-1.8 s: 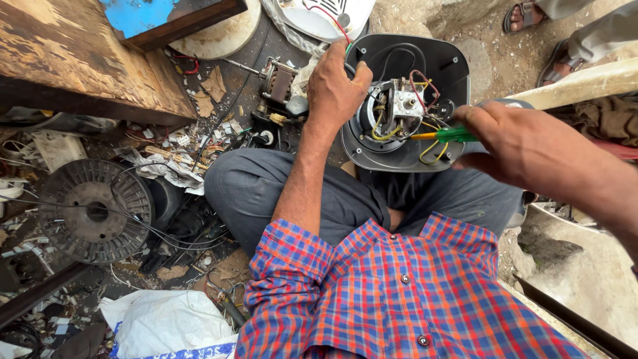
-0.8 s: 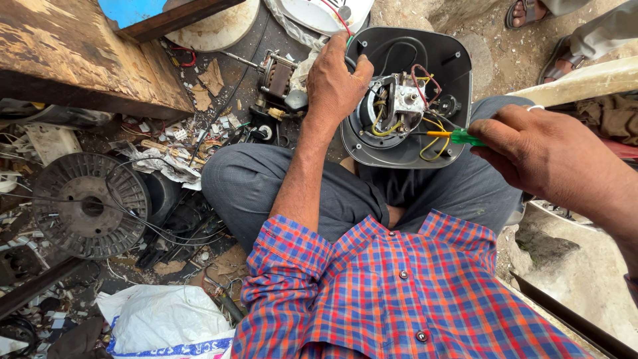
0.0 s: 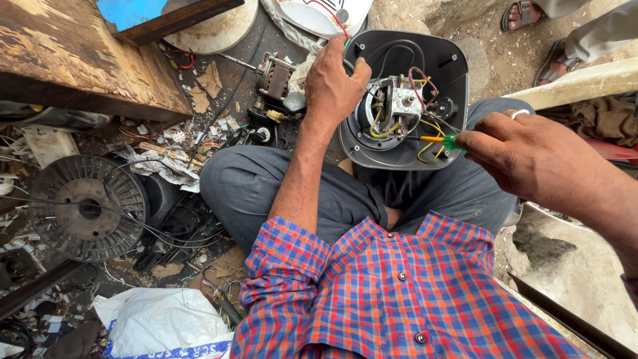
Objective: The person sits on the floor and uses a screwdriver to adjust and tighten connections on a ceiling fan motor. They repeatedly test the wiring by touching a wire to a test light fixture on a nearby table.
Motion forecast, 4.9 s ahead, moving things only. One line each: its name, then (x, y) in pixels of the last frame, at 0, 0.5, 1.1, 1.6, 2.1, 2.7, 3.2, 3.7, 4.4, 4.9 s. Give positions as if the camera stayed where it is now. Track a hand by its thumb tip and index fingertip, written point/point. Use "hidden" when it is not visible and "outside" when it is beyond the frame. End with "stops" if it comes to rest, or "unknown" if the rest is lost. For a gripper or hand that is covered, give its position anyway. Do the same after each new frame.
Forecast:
green-handled screwdriver with yellow shaft: (447, 142) (446, 141) (443, 141) (447, 136) (445, 135) (436, 143) (401, 138) (400, 130) (387, 135) (395, 71)
right hand: (478, 167)/(459, 138) (481, 168)/(458, 141) (474, 168)/(454, 139) (464, 158)/(465, 127) (465, 157)/(467, 126) (458, 169)/(452, 142) (421, 162)/(420, 136) (413, 150)/(415, 124) (400, 156)/(387, 124) (419, 66)/(437, 52)

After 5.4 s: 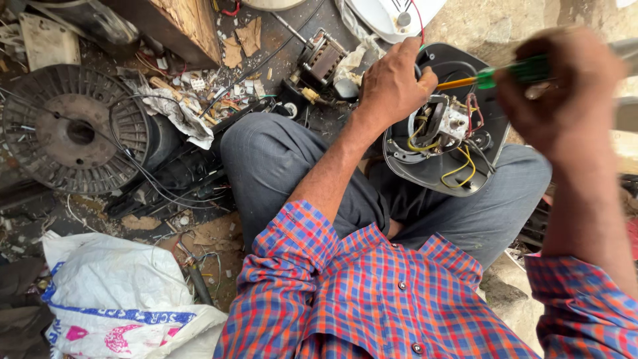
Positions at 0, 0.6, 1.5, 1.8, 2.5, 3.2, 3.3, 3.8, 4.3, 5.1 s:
green-handled screwdriver with yellow shaft: (481, 79) (467, 80) (473, 83) (476, 81) (486, 80) (475, 79) (469, 74) (465, 68) (476, 65) (476, 73)
left hand: (427, 72)/(416, 49) (429, 72)/(417, 43) (427, 70)/(414, 45) (428, 70)/(417, 42) (427, 69)/(416, 42) (426, 69)/(415, 44) (430, 67)/(418, 41) (438, 63)/(429, 32) (434, 64)/(424, 35) (444, 77)/(427, 32)
right hand: (509, 78)/(533, 63) (488, 77)/(503, 63) (494, 88)/(514, 77) (497, 85)/(517, 73) (511, 79)/(532, 73) (537, 43)/(525, 56) (529, 27)/(512, 52) (505, 12)/(486, 36) outside/(513, 46) (567, 16)/(505, 64)

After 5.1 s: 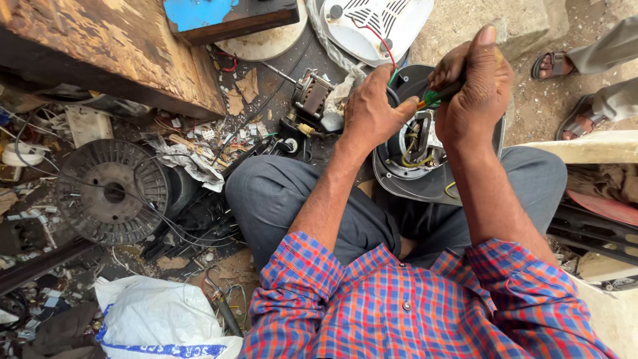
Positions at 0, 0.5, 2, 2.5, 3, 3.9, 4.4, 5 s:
green-handled screwdriver with yellow shaft: (430, 100) (431, 89) (426, 105) (425, 104) (433, 105) (575, 112) hidden hidden
black appliance housing with motor and wires: (431, 137) (437, 135) (435, 137) (433, 137) (431, 137) (422, 143) (417, 139) (411, 139)
left hand: (415, 102)/(391, 65) (409, 98)/(391, 61) (404, 102)/(389, 69) (401, 101)/(388, 68) (401, 101)/(387, 67) (390, 100)/(389, 68) (390, 95)/(394, 67) (385, 95)/(391, 65)
right hand: (494, 40)/(457, 87) (439, 57)/(461, 57) (436, 113)/(437, 91) (441, 109)/(437, 86) (445, 115)/(439, 86) (583, 134)/(609, 108) (515, 151)/(535, 134) (507, 135)/(525, 117)

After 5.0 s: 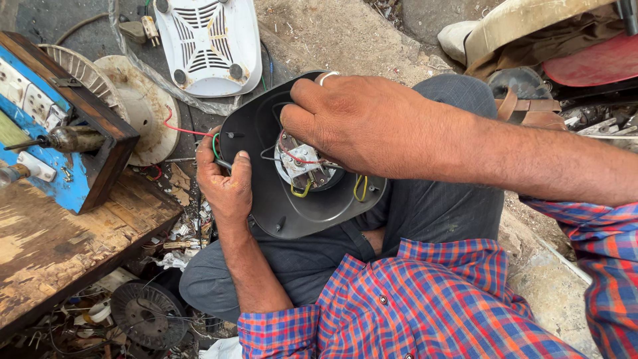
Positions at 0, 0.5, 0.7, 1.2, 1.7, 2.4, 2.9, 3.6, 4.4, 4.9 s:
green-handled screwdriver with yellow shaft: hidden hidden hidden hidden hidden hidden hidden (288, 127) (305, 109) (290, 122)
black appliance housing with motor and wires: (302, 158) (300, 159) (299, 159) (298, 158) (301, 160) (300, 152) (306, 153) (305, 149) (307, 146) (307, 144)
left hand: (242, 155)/(224, 129) (239, 156)/(219, 130) (239, 156)/(218, 130) (237, 155)/(220, 128) (241, 153)/(223, 126) (239, 149)/(220, 121) (241, 144)/(217, 120) (245, 148)/(217, 128) (250, 145)/(219, 126) (251, 144)/(219, 125)
right hand: (322, 144)/(313, 125) (322, 143)/(311, 124) (318, 143)/(309, 123) (316, 142)/(309, 120) (280, 149)/(294, 129) (277, 130)/(299, 139) (258, 119)/(295, 116) (286, 121)/(289, 96) (304, 106)/(309, 79) (289, 123)/(277, 85)

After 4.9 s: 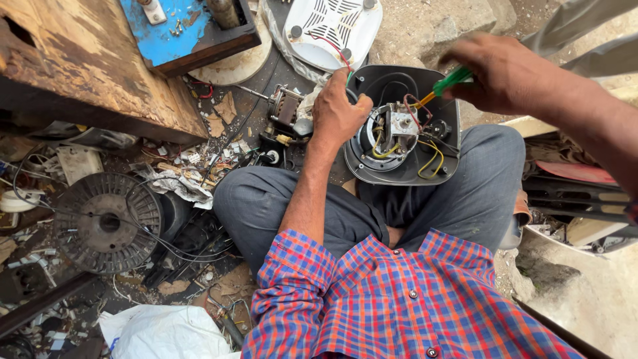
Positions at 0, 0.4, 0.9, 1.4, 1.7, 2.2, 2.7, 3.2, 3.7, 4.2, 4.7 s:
green-handled screwdriver with yellow shaft: (439, 90) (444, 92) (447, 92) (445, 93) (450, 94) (447, 93) (447, 86) (447, 87) (445, 85) (458, 66) (387, 91)
right hand: (445, 87)/(450, 62) (455, 92)/(458, 76) (457, 90)/(456, 72) (465, 102)/(465, 70) (464, 96)/(470, 74) (465, 96)/(461, 73) (456, 77)/(465, 58) (454, 84)/(462, 62) (467, 83)/(462, 58) (483, 66)/(496, 59) (404, 82)/(410, 72)

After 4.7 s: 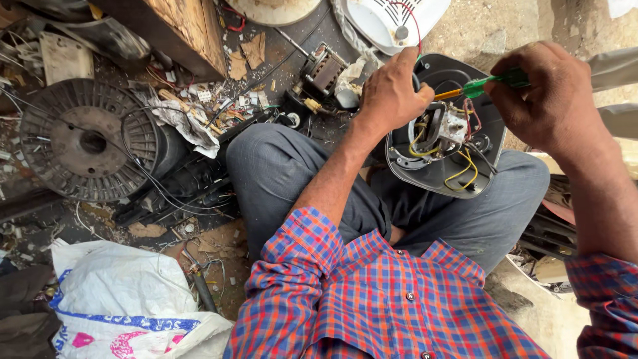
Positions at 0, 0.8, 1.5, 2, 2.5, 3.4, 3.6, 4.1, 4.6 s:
green-handled screwdriver with yellow shaft: (468, 90) (485, 87) (529, 187) (522, 170) (514, 167) (516, 183) (500, 164) (548, 155) (548, 73)
black appliance housing with motor and wires: (447, 126) (449, 125) (455, 128) (456, 128) (453, 128) (453, 127) (456, 125) (453, 126) (497, 119)
left hand: (422, 87)/(413, 55) (424, 85)/(415, 58) (423, 86)/(420, 46) (425, 86)/(424, 50) (423, 87)/(420, 52) (422, 87)/(417, 52) (427, 83)/(417, 48) (448, 72)/(421, 44) (490, 112)/(506, 76)
right hand: (492, 87)/(503, 77) (513, 88)/(530, 78) (548, 199)/(573, 190) (533, 178)/(553, 167) (522, 183)/(539, 156) (510, 197)/(511, 178) (432, 166)/(426, 156) (468, 145)/(457, 114) outside

